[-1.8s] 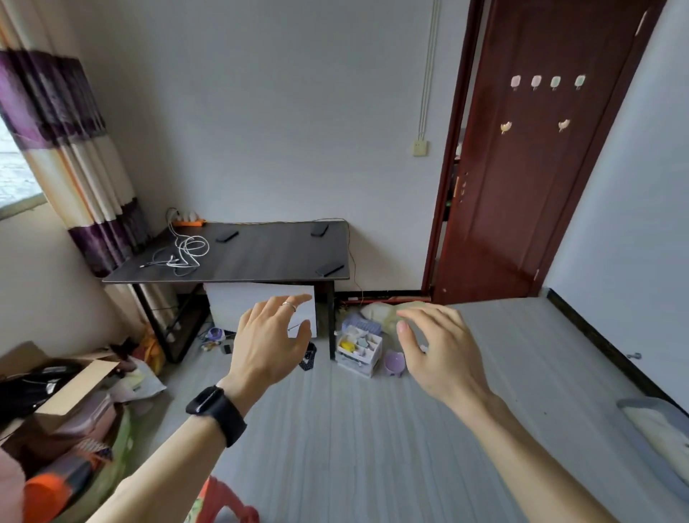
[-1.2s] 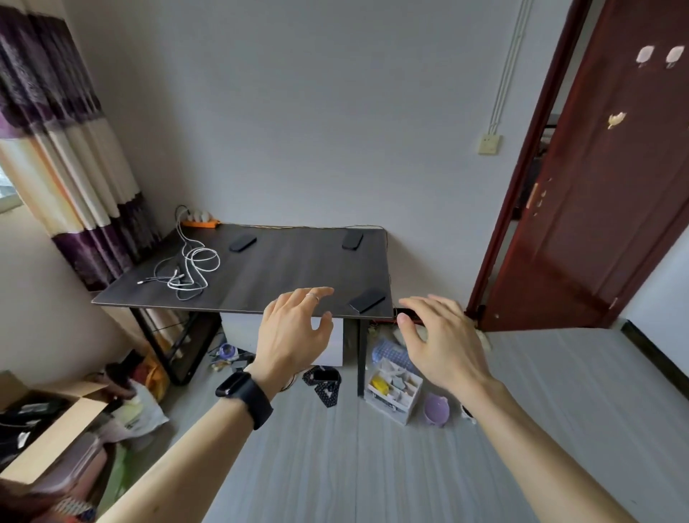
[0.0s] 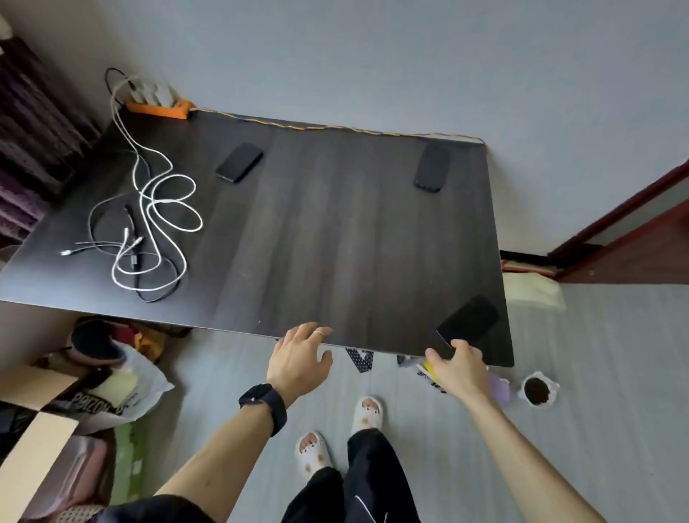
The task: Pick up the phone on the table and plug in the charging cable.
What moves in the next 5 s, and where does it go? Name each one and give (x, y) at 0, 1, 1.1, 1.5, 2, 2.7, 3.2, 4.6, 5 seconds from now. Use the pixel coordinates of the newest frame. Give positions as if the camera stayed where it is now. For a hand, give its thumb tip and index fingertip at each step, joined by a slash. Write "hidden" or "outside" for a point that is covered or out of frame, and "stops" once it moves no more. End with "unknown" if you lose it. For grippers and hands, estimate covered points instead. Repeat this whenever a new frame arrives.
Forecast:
black smartphone: (467, 322) (398, 281) (349, 270) (171, 299) outside outside outside outside outside
dark multi-head charging cable: (105, 205) (105, 205) (105, 205) (105, 205) (105, 205) (119, 216) (35, 188) (55, 200) outside
left hand: (327, 350)/(329, 327) (331, 295)/(333, 303) (322, 273)/(326, 289) (157, 285)/(170, 293) outside outside outside outside outside
right hand: (429, 350)/(452, 344) (384, 302)/(408, 280) (346, 299)/(361, 263) (180, 311)/(176, 268) (69, 288)/(78, 278) (81, 261)/(87, 254) outside (1, 215)/(9, 228) outside

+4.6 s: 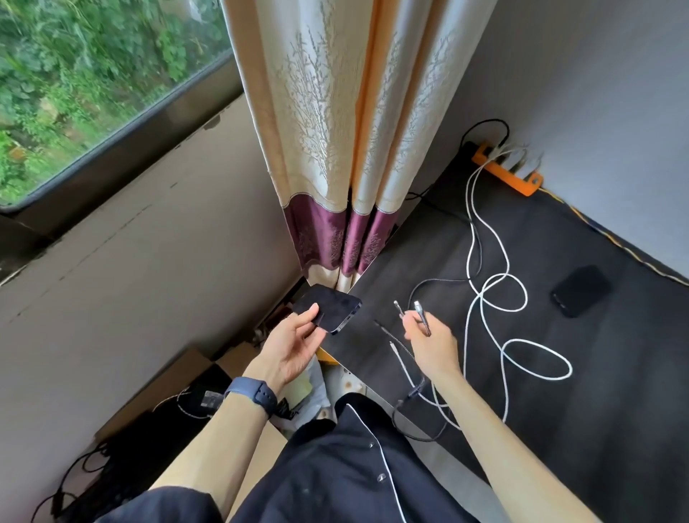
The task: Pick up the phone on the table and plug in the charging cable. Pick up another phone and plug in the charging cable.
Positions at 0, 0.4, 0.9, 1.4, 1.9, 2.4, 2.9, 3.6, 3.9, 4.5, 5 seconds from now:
black smartphone: (328, 308) (353, 287) (360, 292) (351, 289) (307, 265) (351, 330) (359, 327) (355, 315) stops
dark multi-head charging cable: (422, 284) (420, 278) (419, 280) (417, 279) (418, 280) (403, 291) (407, 286) (404, 268) stops
white charging cable: (504, 345) (504, 345) (504, 345) (504, 345) (504, 345) (504, 345) (517, 356) stops
left hand: (322, 310)/(324, 307) (349, 288)/(354, 285) (355, 295)/(361, 291) (348, 292)/(344, 274) (309, 258)/(318, 207) (358, 327)/(359, 313) (364, 320)/(361, 296) (370, 342)/(357, 305) (381, 345)/(370, 315) (574, 336)/(566, 304) (583, 321)/(580, 282)
right hand: (410, 318)/(407, 333) (394, 316)/(389, 334) (406, 314)/(401, 340) (400, 321)/(390, 334) (360, 379)/(367, 360) (429, 406)/(429, 393) (484, 432)/(484, 429) (477, 435)/(481, 419) (496, 436)/(496, 414) (576, 419)/(596, 401) (566, 419)/(590, 403)

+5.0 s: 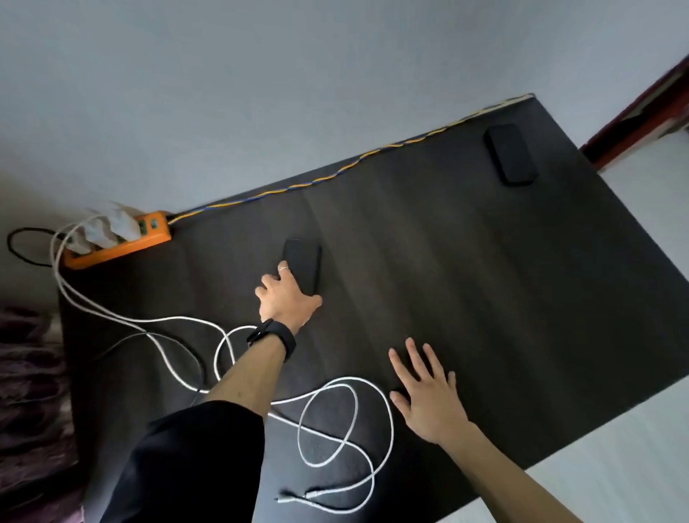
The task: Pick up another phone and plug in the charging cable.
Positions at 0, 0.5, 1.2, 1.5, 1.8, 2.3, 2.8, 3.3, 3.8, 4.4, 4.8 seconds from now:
black smartphone with silver rim: (301, 267) (209, 483) outside outside outside outside outside outside outside outside outside
white charging cable: (230, 354) (230, 354) (230, 354) (230, 354) (230, 354) (230, 354) (217, 429) (265, 426) (249, 455) (231, 475) (228, 474)
white charging cable: (323, 389) (323, 389) (323, 389) (313, 396) (297, 451) (340, 425) (310, 414) stops
left hand: (318, 298)/(284, 267) outside/(247, 463) outside outside outside outside outside outside outside outside outside
right hand: (393, 391)/(393, 350) (385, 441)/(395, 444) outside/(334, 501) outside outside (435, 466)/(437, 466) outside outside outside outside outside

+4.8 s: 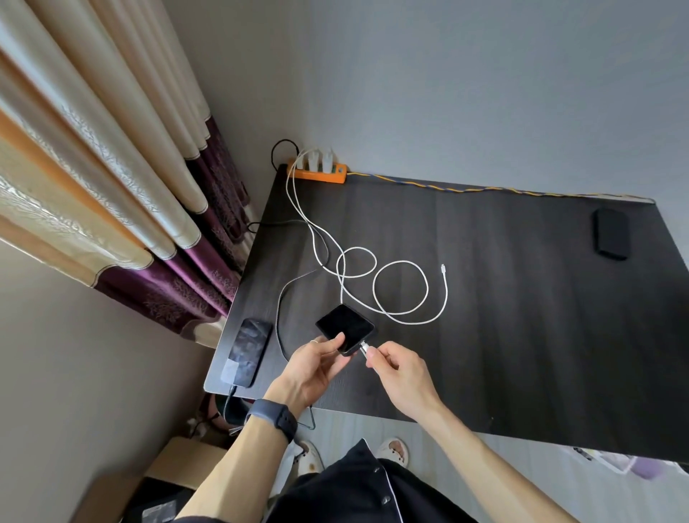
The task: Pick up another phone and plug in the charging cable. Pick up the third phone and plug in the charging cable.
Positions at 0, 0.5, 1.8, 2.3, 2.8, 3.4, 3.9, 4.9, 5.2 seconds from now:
black smartphone with silver rim: (346, 329) (342, 334) (332, 351) (318, 351) (317, 353) (367, 361) hidden hidden hidden
black smartphone: (611, 233) (611, 233) (611, 233) (611, 233) (611, 233) (611, 233) (611, 233) (616, 230) (637, 246)
white charging cable: (342, 288) (343, 289) (358, 312) (356, 320) (356, 320) (356, 320) hidden hidden hidden
left hand: (347, 339)/(350, 338) (349, 354)/(339, 337) (329, 374)/(306, 350) (324, 382)/(298, 355) (322, 383)/(308, 353) (553, 406)/(549, 378) (653, 356)/(639, 332) (638, 258)/(614, 245) (668, 266)/(640, 254)
right hand: (370, 348)/(372, 369) (370, 358)/(372, 380) (389, 433)/(379, 402) (410, 432)/(404, 392) (445, 431)/(453, 407) (666, 489)/(671, 475) outside outside outside

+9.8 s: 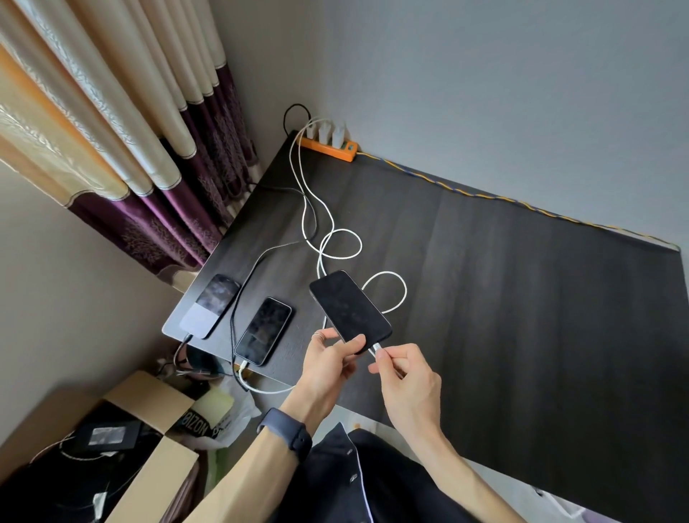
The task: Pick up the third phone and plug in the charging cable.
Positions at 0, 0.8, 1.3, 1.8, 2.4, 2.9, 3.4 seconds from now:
black smartphone: (350, 311) (327, 338) (318, 357) (351, 350) (338, 344) (340, 342) (325, 339)
white charging cable: (382, 274) (362, 307) (357, 305) (402, 290) (378, 288) (380, 305) (384, 299)
left hand: (365, 341)/(345, 334) (327, 370)/(313, 359) (314, 387)/(304, 379) (337, 379)/(332, 365) (351, 373)/(313, 342) (350, 374)/(315, 342) (333, 370)/(302, 336)
right hand: (381, 354)/(383, 355) (369, 362)/(391, 355) (368, 357)/(375, 354) (443, 342)/(451, 343) (376, 307)/(384, 288) (388, 365)/(393, 342) (388, 346)/(393, 320)

